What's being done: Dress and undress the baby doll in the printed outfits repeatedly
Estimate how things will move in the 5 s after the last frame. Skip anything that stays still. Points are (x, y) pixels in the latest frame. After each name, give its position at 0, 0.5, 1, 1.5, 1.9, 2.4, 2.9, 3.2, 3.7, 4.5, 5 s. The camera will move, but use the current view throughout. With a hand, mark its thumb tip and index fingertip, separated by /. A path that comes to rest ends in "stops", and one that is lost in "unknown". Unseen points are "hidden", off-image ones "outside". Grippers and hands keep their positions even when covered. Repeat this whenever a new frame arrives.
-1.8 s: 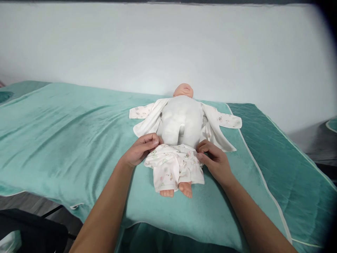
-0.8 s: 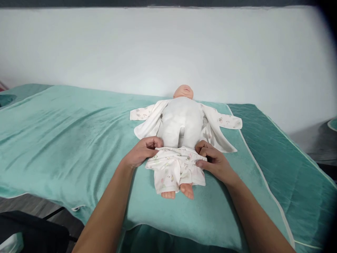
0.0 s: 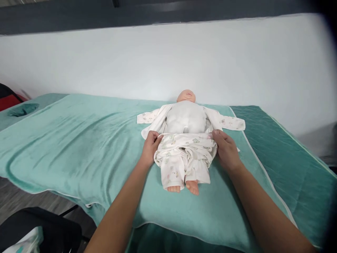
left hand: (163, 135)/(159, 138) (164, 139)/(162, 136) (168, 138)/(168, 133) (167, 128)/(165, 126) (180, 130)/(176, 130) (170, 109)/(167, 113) (173, 114)/(169, 120) (172, 119)/(169, 121) (172, 117)/(168, 122) (173, 120)/(170, 122) (173, 120)/(169, 122)
right hand: (213, 132)/(213, 141) (202, 125)/(207, 138) (203, 143)/(206, 143) (203, 124)/(207, 126) (201, 124)/(204, 126) (199, 126)/(203, 132) (205, 123)/(209, 128) (203, 121)/(205, 123) (202, 123)/(210, 127) (202, 133)/(209, 138) (204, 134)/(208, 133)

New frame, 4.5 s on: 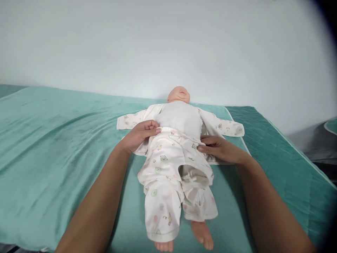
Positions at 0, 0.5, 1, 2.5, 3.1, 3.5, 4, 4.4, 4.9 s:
white printed baby pants: (176, 177) (175, 177) (174, 178) (176, 173) (179, 175) (176, 175) (176, 177) (176, 178) (176, 169)
left hand: (162, 129)/(158, 132) (162, 129)/(157, 132) (162, 130)/(157, 134) (155, 130)/(156, 125) (167, 133)/(169, 125) (164, 134)/(167, 128) (163, 128)/(162, 128) (168, 133)/(163, 134) (167, 110)/(162, 115)
right hand: (199, 148)/(207, 153) (202, 148)/(207, 147) (201, 157)/(209, 158) (204, 134)/(206, 143) (197, 134)/(195, 127) (198, 134)/(196, 129) (200, 129)/(200, 128) (189, 137)/(196, 135) (190, 111)/(194, 116)

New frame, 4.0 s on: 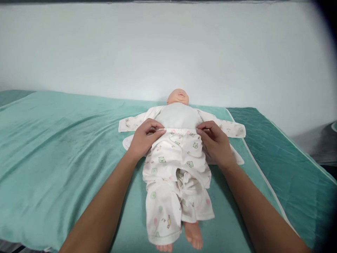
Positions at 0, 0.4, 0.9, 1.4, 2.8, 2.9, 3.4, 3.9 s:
white printed baby pants: (176, 179) (176, 180) (177, 170) (177, 171) (177, 171) (177, 172) (177, 168) (179, 168)
baby doll: (177, 143) (177, 143) (177, 143) (177, 143) (177, 143) (177, 143) (178, 136) (179, 136)
left hand: (163, 129)/(162, 129) (168, 135)/(163, 135) (168, 112)/(162, 117) (161, 123)/(160, 127) (159, 131)/(163, 131) (160, 131)/(165, 130) (166, 125)/(168, 121) (169, 127)/(171, 124)
right hand: (200, 130)/(199, 129) (189, 138)/(196, 137) (190, 113)/(194, 117) (197, 128)/(199, 128) (193, 131)/(190, 130) (192, 131)/(189, 131) (190, 128)/(186, 123) (192, 129)/(187, 123)

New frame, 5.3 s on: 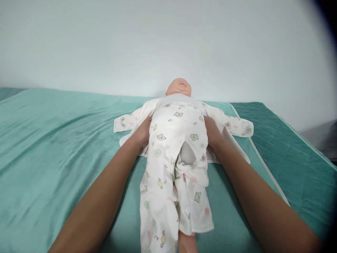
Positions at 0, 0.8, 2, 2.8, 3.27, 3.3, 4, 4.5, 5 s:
white printed baby pants: (176, 169) (177, 169) (175, 170) (178, 162) (176, 158) (176, 158) (177, 160) (175, 155) (177, 170)
left hand: (165, 115)/(169, 115) (155, 119)/(160, 119) (168, 111)/(163, 112) (169, 101)/(166, 101) (163, 111)/(171, 107) (162, 113)/(169, 107) (151, 153)/(153, 140) (150, 164)/(150, 166) (146, 157)/(147, 146)
right hand: (190, 122)/(190, 125) (192, 120)/(189, 118) (185, 111)/(189, 113) (183, 100)/(190, 103) (194, 108)/(186, 105) (195, 110)/(187, 106) (207, 145)/(204, 134) (173, 224)/(172, 213) outside

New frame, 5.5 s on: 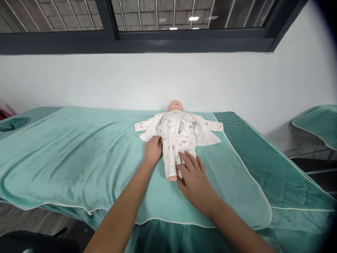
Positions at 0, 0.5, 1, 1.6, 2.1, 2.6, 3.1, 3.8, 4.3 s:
left hand: (159, 142)/(162, 140) (160, 134)/(160, 135) (159, 134)/(160, 134) (163, 136)/(163, 135) (170, 141)/(171, 133) (168, 140)/(169, 136) (169, 146)/(169, 141) (158, 143)/(159, 145) (143, 135)/(142, 132)
right hand: (182, 175)/(177, 173) (200, 175)/(192, 164) (197, 174)/(198, 177) (192, 147)/(188, 141) (187, 145)/(185, 144) (186, 146)/(184, 145) (190, 143)/(188, 146) (195, 153)/(192, 156) (213, 141)/(218, 139)

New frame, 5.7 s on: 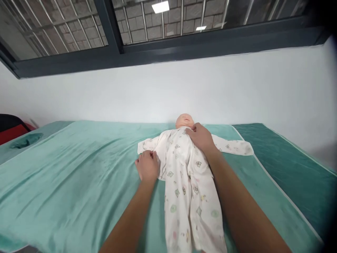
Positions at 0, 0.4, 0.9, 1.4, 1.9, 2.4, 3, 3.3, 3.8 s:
left hand: (154, 151)/(153, 154) (151, 137)/(151, 142) (191, 140)/(194, 148) (185, 126)/(189, 127) (184, 126)/(185, 126) (183, 129)/(184, 125) (182, 134)/(185, 131) (183, 138)/(187, 134) (186, 135)/(187, 135)
right hand: (188, 128)/(191, 129) (192, 126)/(193, 130) (188, 125)/(189, 130) (189, 125)/(187, 125) (187, 129)/(185, 127) (186, 131)/(186, 129) (190, 131)/(186, 133) (194, 139)/(190, 132) (191, 138)/(191, 136)

